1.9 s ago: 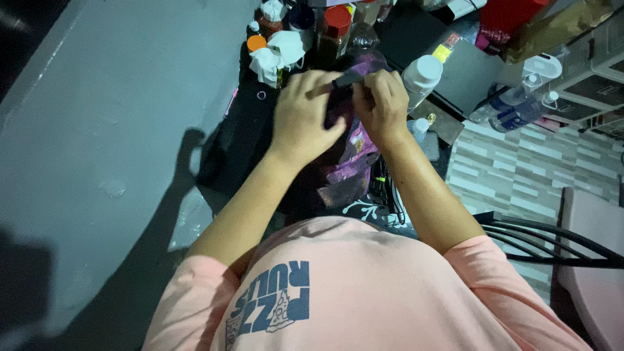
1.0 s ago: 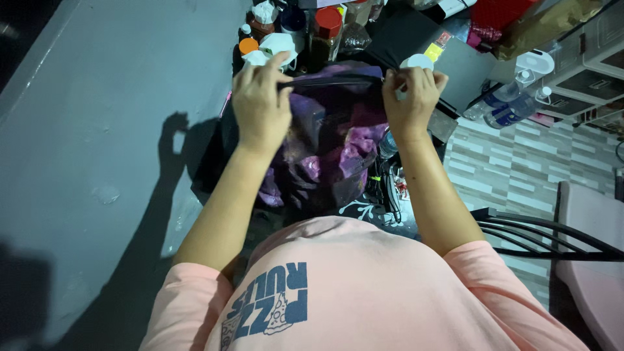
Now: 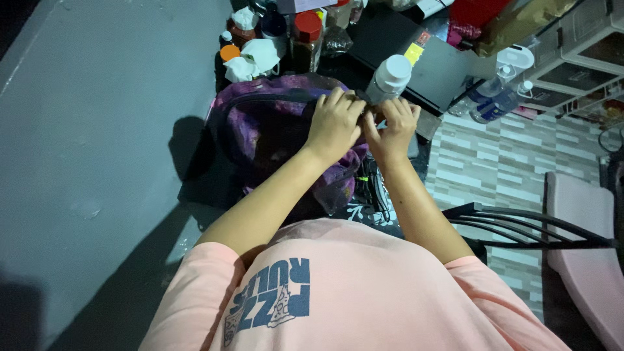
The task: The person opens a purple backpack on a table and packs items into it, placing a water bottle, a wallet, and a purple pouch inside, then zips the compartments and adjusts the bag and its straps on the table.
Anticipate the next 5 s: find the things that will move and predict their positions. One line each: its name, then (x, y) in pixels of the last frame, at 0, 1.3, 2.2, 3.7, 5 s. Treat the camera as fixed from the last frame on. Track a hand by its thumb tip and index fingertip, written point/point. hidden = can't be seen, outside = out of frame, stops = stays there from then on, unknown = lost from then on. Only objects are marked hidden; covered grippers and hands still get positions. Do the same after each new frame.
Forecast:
purple galaxy-print backpack: (291, 139) (311, 149) (305, 146) (301, 144) (264, 129)
left hand: (359, 123)/(362, 102) (289, 97)/(284, 92) (236, 153)/(238, 153) (262, 82)/(269, 61) (365, 127)/(374, 97)
right hand: (366, 112)/(376, 113) (311, 115)/(303, 87) (334, 82)/(327, 71) (316, 223)/(317, 216) (356, 210)/(354, 194)

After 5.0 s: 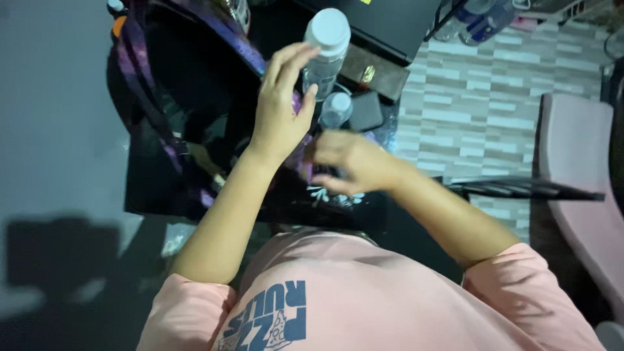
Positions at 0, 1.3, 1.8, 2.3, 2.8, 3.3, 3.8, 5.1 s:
purple galaxy-print backpack: (210, 102) (249, 6) (249, 6) (249, 6) (249, 6) (249, 6) (249, 6) (247, 63)
black laptop with stickers: (363, 18) (363, 4) (366, 0) outside outside outside outside outside
left hand: (315, 88)/(317, 49) (307, 5)/outside outside outside outside outside outside outside
right hand: (319, 185)/(315, 168) (402, 52)/(405, 52) (410, 35)/(406, 48) (414, 13)/(419, 21) outside outside (377, 25)/(385, 7) (302, 75)/(296, 64)

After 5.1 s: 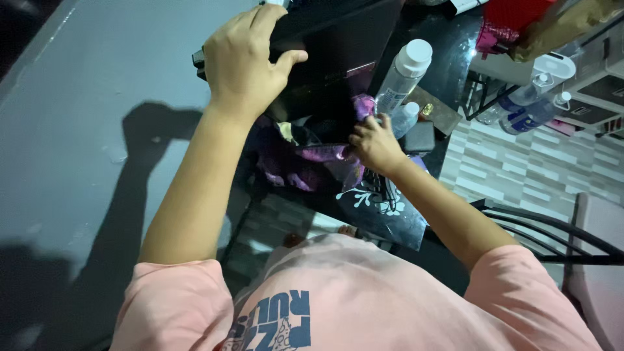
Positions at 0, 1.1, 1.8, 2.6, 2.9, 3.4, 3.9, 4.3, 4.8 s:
purple galaxy-print backpack: (312, 146) (318, 165) (316, 152) (324, 120) (329, 107) (328, 106) (326, 122) (323, 132) (322, 128)
black laptop with stickers: (322, 63) (350, 85) (328, 97) (332, 119) (334, 121) (332, 124) (327, 119) (327, 94) (334, 87)
left hand: (304, 57)/(280, 14) (335, 84)/(322, 50) (311, 109)/(316, 82) (321, 38)/(325, 32) (313, 43)/(311, 29) (319, 21)/(326, 15) (312, 36)/(328, 16) (309, 66)/(304, 55) (312, 93)/(317, 65)
right hand: (356, 153)/(353, 139) (312, 148)/(312, 138) (341, 115)/(347, 107) (353, 135)/(340, 99) (358, 135)/(342, 101) (354, 137)/(337, 103) (351, 133)/(345, 101) (348, 106)/(351, 76) (345, 98)/(348, 69)

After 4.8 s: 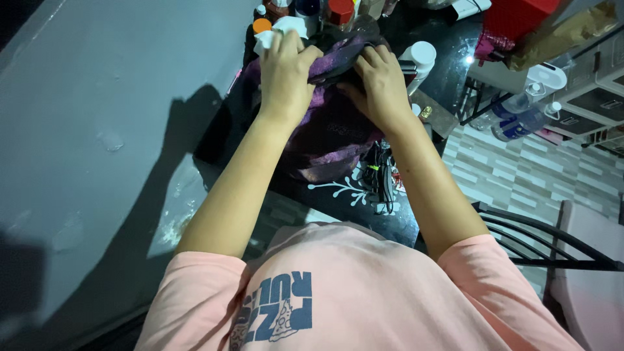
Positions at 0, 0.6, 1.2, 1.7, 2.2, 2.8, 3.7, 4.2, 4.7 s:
black laptop with stickers: (333, 76) (358, 76) (363, 77) (357, 94) hidden hidden hidden hidden hidden
left hand: (312, 81)/(318, 53) (314, 87)/(316, 52) (300, 83)/(316, 49) (297, 75)/(308, 42) (304, 77)/(332, 36) (312, 115)/(307, 100) (316, 97)/(321, 69) unknown
right hand: (344, 88)/(349, 58) (405, 49)/(402, 36) (384, 61)/(381, 58) (398, 79)/(409, 64) (403, 90)/(406, 84) (386, 82)/(365, 46) (379, 76)/(376, 45) (380, 104)/(377, 83) (404, 82)/(440, 48)

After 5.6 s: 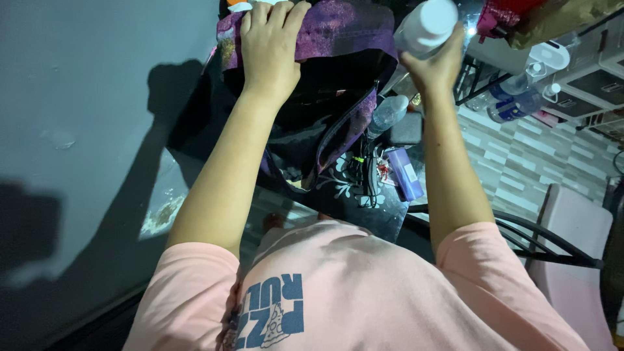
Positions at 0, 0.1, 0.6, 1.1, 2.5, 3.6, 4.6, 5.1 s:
tall clear bottle with wide white lid: (422, 32) (437, 32) (502, 17) (297, 107) (282, 111) (285, 115) (282, 118) (280, 119)
left hand: (293, 52)/(306, 3) (292, 55)/(305, 6) (289, 29)/(294, 10) (304, 40)/(296, 8) (310, 92)/outside (306, 63)/(311, 4) (280, 37)/outside (291, 47)/outside
right hand: (406, 55)/(450, 20) (421, 46)/(474, 2) (496, 38)/outside (331, 109)/(377, 46) (315, 157)/(321, 122) (300, 147)/(298, 130) (254, 134)/(263, 103) (334, 165)/(348, 146)

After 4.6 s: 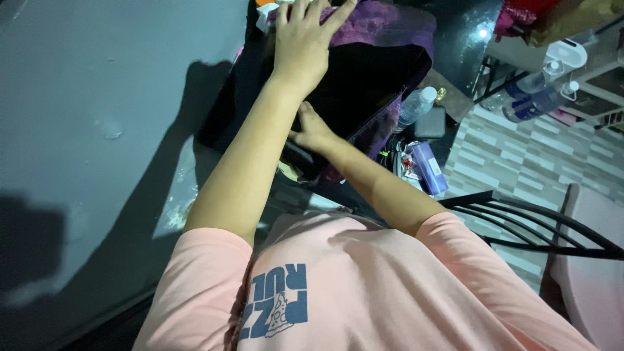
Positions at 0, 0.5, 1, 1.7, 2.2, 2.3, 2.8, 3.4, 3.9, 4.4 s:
purple galaxy-print backpack: (336, 88) (345, 98) (358, 96) (349, 95) (343, 88) stops
small water bottle with blue label: (416, 106) (416, 106) (416, 106) (422, 109) (455, 87) (487, 69) (399, 68) (367, 103) (369, 108) (362, 106)
left hand: (319, 34)/outside (329, 44)/outside (329, 41)/outside (320, 48)/(353, 0) (317, 40)/outside (316, 39)/outside (325, 38)/outside (321, 39)/outside (323, 40)/outside (309, 37)/outside
right hand: (285, 132)/(293, 101) (365, 160)/(378, 141) (385, 152)/(382, 128) (406, 121)/(432, 93) (442, 95)/(489, 68) (465, 80)/(515, 50) (380, 84)/(418, 42) (355, 113)/(377, 88) (362, 118)/(388, 84) (302, 138)/(305, 98)

